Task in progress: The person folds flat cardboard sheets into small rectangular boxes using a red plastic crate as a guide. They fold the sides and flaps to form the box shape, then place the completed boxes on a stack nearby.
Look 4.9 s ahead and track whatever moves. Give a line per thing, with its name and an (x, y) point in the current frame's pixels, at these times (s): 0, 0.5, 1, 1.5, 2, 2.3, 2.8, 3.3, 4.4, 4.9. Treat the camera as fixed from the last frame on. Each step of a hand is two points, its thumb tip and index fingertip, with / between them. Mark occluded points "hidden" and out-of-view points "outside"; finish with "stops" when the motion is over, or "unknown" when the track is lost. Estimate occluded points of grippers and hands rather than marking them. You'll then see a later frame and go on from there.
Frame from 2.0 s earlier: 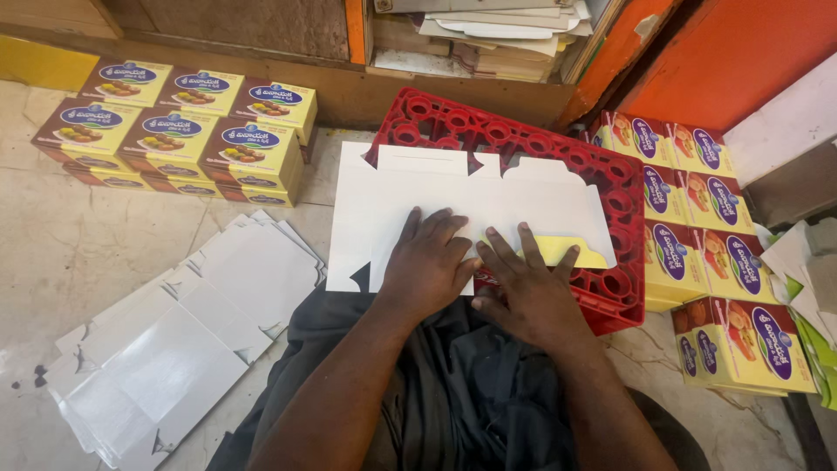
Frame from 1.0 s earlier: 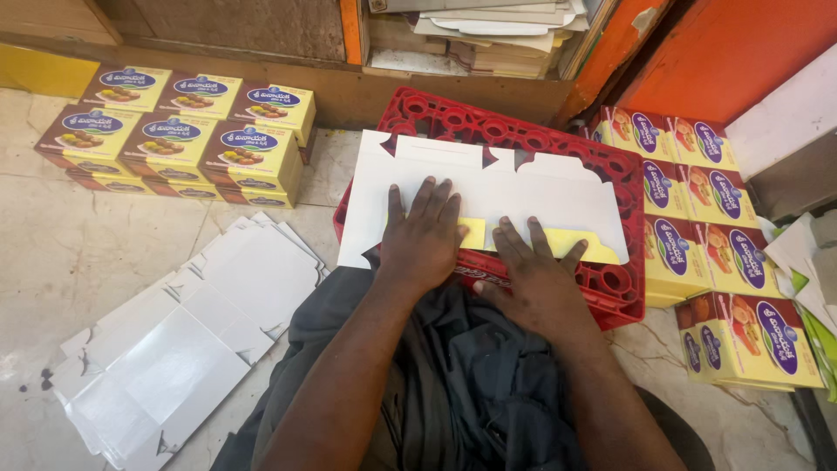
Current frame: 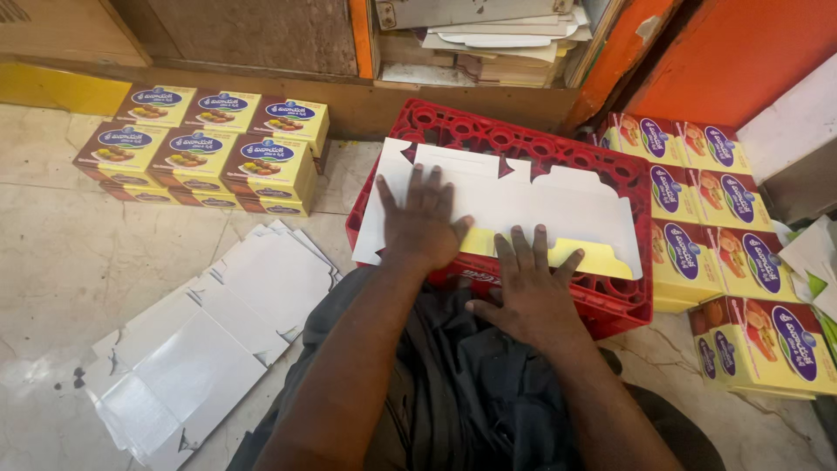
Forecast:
white, yellow and maroon cardboard box blank: (500, 212) (532, 212) (536, 213) (559, 228) (570, 247) (575, 252) (572, 200) (557, 182) (562, 191) (567, 200)
left hand: (468, 219)/(447, 183) (457, 283)/(448, 245) (423, 256)/(430, 245) (435, 282)/(448, 243) (414, 301)/(449, 266) (439, 288)/(443, 268) (474, 216)/(468, 210) (466, 208)/(456, 195) (444, 209)/(452, 181) (455, 214)/(457, 186)
right hand: (470, 303)/(505, 234) (492, 290)/(517, 231) (495, 285)/(518, 232) (508, 298)/(529, 238) (514, 319)/(535, 256) (524, 335)/(542, 270) (517, 270)/(545, 217) (501, 251)/(533, 207) stops

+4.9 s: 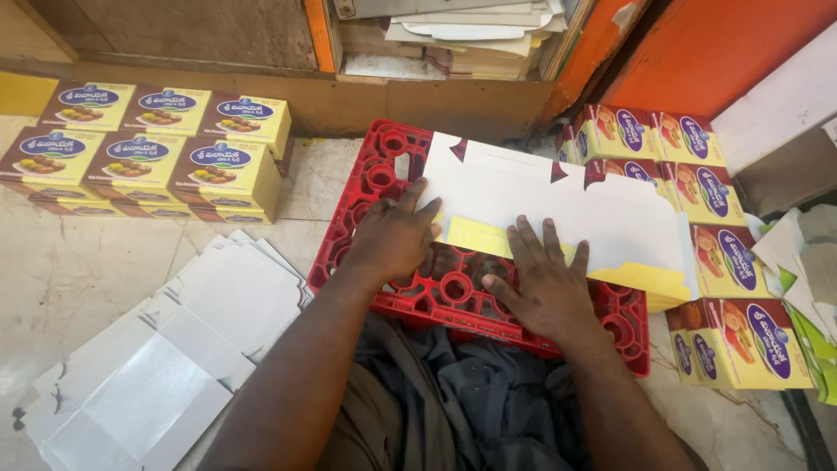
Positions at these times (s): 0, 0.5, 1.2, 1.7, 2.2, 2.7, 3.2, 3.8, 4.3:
white, yellow and maroon cardboard box blank: (556, 216) (552, 214) (516, 211) (496, 208) (564, 238) (554, 247) stops
left hand: (435, 233)/(436, 201) (415, 220)/(427, 189) (518, 273)/(512, 229) (527, 286)/(512, 264) (484, 312)/(483, 274) (468, 258)/(469, 248) (444, 248)/(430, 204) (488, 293)/(464, 233) (476, 293)/(444, 226)
right hand: (484, 280)/(515, 227) (495, 278)/(516, 226) (538, 291)/(530, 262) (544, 284)/(559, 259) (530, 290)/(537, 263) (489, 306)/(503, 250) (466, 313)/(479, 254) (462, 327)/(479, 252) (497, 322)/(503, 255)

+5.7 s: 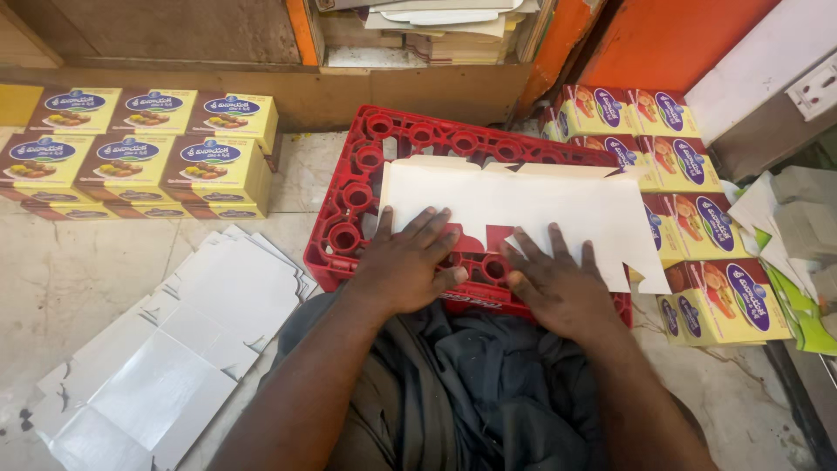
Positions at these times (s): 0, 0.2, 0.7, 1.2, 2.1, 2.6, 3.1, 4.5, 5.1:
white, yellow and maroon cardboard box blank: (517, 220) (516, 218) (486, 220) (476, 209) (476, 217) (461, 206) (437, 210) (440, 195) (469, 202)
left hand: (461, 277)/(452, 230) (461, 275)/(453, 227) (494, 292)/(489, 243) (497, 259)/(485, 250) (484, 240)/(480, 200) (479, 240)/(476, 202) (509, 292)/(501, 233) (498, 255)/(491, 252) (469, 220)/(436, 193)
right hand: (507, 280)/(507, 244) (515, 278)/(514, 241) (549, 299)/(549, 258) (544, 260)/(541, 249) (477, 313)/(502, 243) (510, 296)/(529, 247) (566, 308)/(569, 269) (552, 255)/(575, 264) (523, 299)/(542, 287)

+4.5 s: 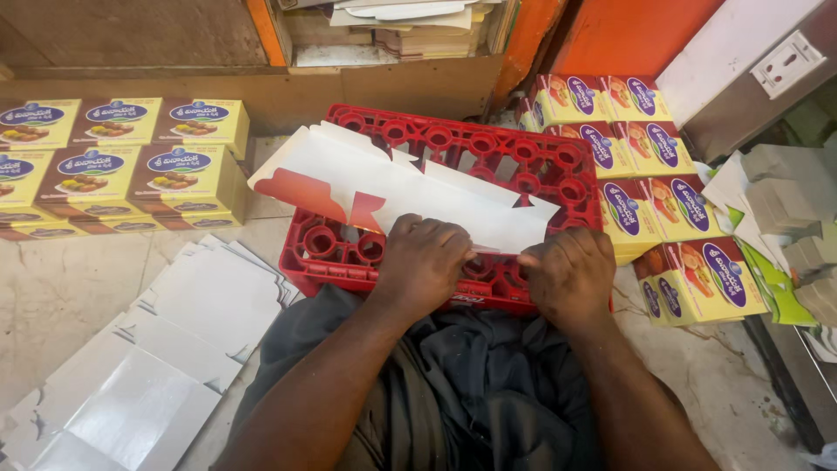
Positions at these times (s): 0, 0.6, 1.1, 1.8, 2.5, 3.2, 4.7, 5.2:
white, yellow and maroon cardboard box blank: (408, 196) (434, 201) (428, 205) (492, 132) (566, 215) (519, 231) (413, 218) (420, 213)
left hand: (468, 252)/(461, 250) (433, 218)/(398, 193) (394, 184)/(339, 165) (435, 217)/(397, 161) (468, 268)/(462, 209) (466, 254)/(455, 206) (470, 247)/(455, 229) (446, 223)/(414, 188)
right hand: (520, 249)/(542, 256) (495, 294)/(512, 281) (439, 307)/(439, 295) (437, 180)/(469, 107) (654, 170)/(645, 174) (591, 199)/(598, 195) (495, 241)/(493, 231) (512, 223)/(528, 228)

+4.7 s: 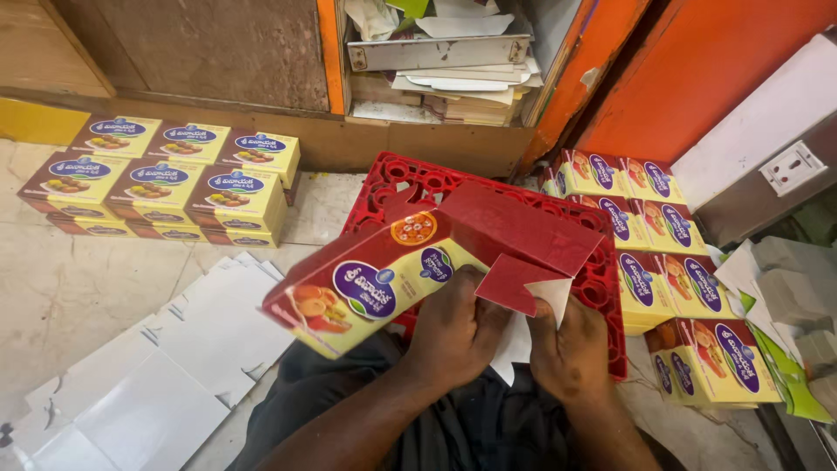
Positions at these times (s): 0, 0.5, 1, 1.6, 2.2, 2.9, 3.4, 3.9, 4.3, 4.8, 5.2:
white, yellow and maroon cardboard box blank: (458, 268) (463, 264) (446, 286) (464, 249) (500, 198) (500, 273) (474, 288) (472, 303) (477, 310) (483, 318) (456, 271)
left hand: (511, 301)/(498, 283) (491, 276)/(465, 241) (403, 232)/(363, 199) (435, 172)/(422, 146) (526, 261)/(538, 225) (493, 331)/(483, 327) (512, 299)/(512, 261) (479, 242)/(464, 240) (477, 240)/(477, 228) (503, 268)/(502, 264) (508, 265)/(511, 239)
right hand: (532, 299)/(528, 288) (546, 283)/(559, 289) (514, 316)/(530, 290) (546, 311)/(555, 277) (607, 278)/(625, 270) (620, 278)/(620, 258) (563, 275)/(568, 264) (576, 276)/(577, 263) (567, 281)/(563, 284) (570, 284)/(561, 278) (573, 274)/(568, 266)

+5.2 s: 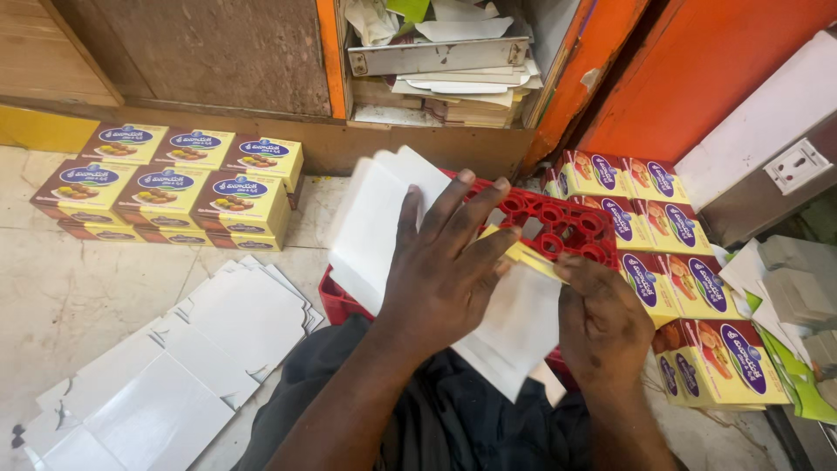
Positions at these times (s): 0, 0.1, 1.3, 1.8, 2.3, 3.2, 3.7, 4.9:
white, yellow and maroon cardboard box blank: (455, 275) (451, 248) (587, 205) (582, 219) (607, 219) (631, 199) (621, 191) (447, 180)
left hand: (505, 268)/(508, 243) (512, 268)/(512, 237) (541, 313)/(535, 252) (499, 257)/(495, 245) (507, 269)/(508, 250) (510, 285)/(519, 258) (511, 260)/(490, 233) (468, 239)/(417, 205)
right hand: (571, 277)/(567, 269) (579, 274)/(576, 260) (579, 265)/(587, 233) (585, 260)/(585, 245) (561, 270)/(588, 240) (557, 272)/(608, 244) (591, 268)/(616, 224) (527, 289)/(541, 269)

